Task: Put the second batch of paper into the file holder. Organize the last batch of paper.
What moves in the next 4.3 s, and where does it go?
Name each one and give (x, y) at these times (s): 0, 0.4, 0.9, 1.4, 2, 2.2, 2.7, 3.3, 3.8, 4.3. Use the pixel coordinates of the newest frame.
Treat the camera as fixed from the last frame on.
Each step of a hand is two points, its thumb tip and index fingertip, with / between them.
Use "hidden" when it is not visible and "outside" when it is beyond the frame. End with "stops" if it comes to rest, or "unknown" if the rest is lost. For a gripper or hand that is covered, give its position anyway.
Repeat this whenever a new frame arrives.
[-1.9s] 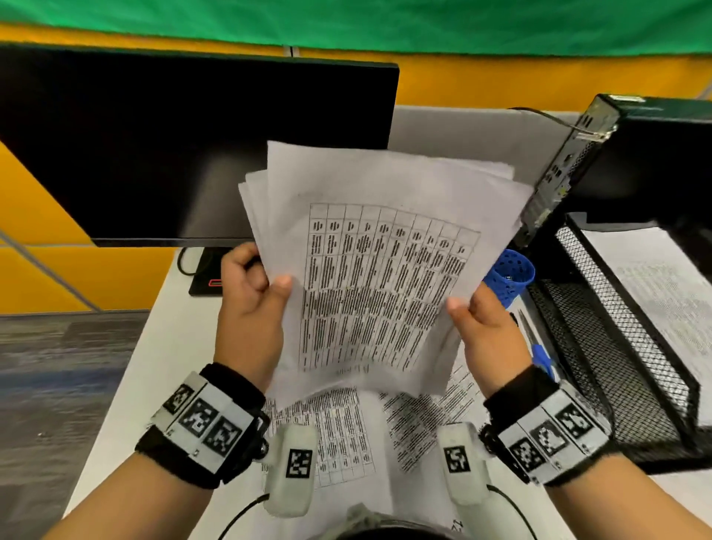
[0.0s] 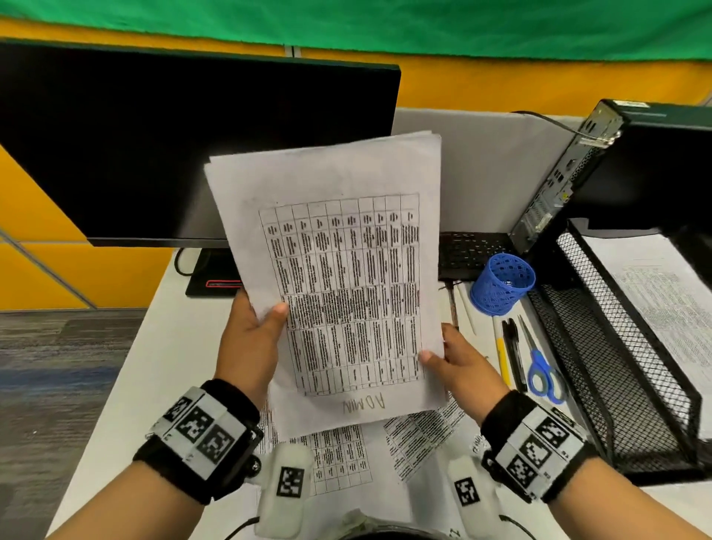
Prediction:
paper stack marked ADMIN in yellow: (339, 284) hidden hidden hidden hidden (667, 305) stops
thin batch of printed table sheets: (345, 459) (345, 459) (345, 459) (345, 459) (345, 459) (345, 459) (345, 459) (311, 414) (310, 429) (321, 439)

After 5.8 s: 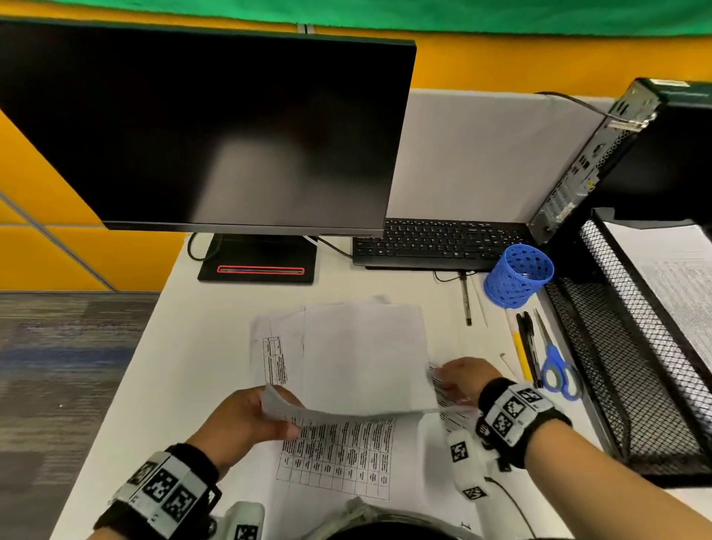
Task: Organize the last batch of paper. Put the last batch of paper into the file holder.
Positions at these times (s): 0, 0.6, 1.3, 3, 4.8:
thin batch of printed table sheets: (345, 440) (332, 382) (367, 262) hidden hidden
left hand: (301, 452)/(301, 418) (259, 340)/(266, 334) (289, 264)/(284, 230) unknown
right hand: (432, 373)/(438, 380) (412, 365)/(408, 355) (428, 293)/(427, 273) unknown

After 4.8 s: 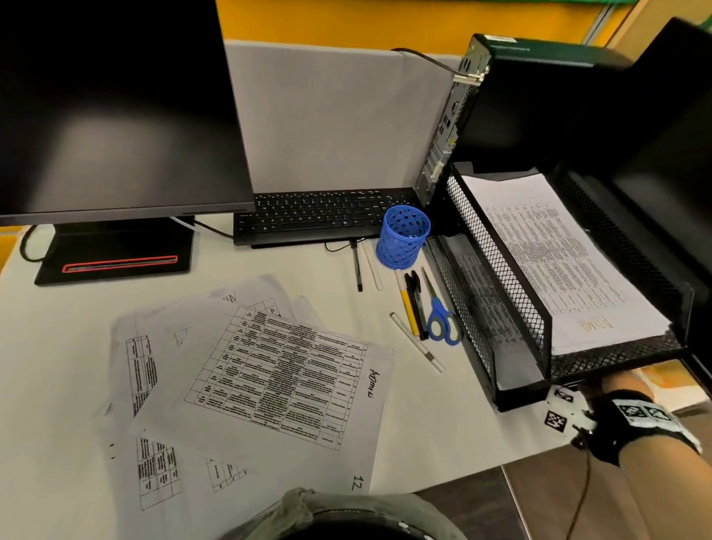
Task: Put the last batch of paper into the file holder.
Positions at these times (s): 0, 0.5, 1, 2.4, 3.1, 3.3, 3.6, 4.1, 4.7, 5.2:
batch of printed sheets marked Admin 12: (261, 390) (261, 390) (261, 390) (218, 407) (203, 399) (216, 409) (226, 408) (223, 396) (221, 389) (210, 387)

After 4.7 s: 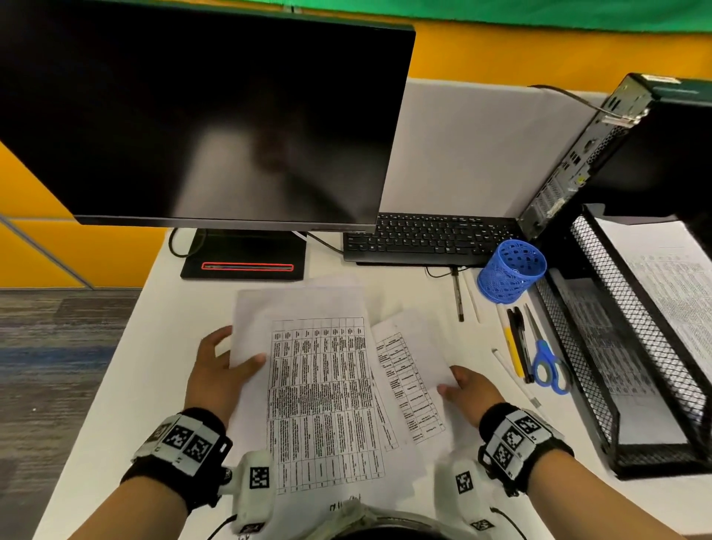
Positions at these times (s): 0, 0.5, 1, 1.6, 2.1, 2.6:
batch of printed sheets marked Admin 12: (328, 399) (339, 400) (340, 360) (362, 295) (364, 287) (365, 310)
left hand: (266, 355)/(238, 335) (290, 338)/(285, 320) (278, 315)/(272, 297) (292, 307)/(263, 250) (282, 285)/(275, 247) (295, 329)/(304, 306)
right hand: (440, 383)/(437, 375) (443, 343)/(421, 341) (464, 310)/(428, 301) (425, 304)/(439, 266) (436, 273)/(434, 238) (428, 323)/(423, 291)

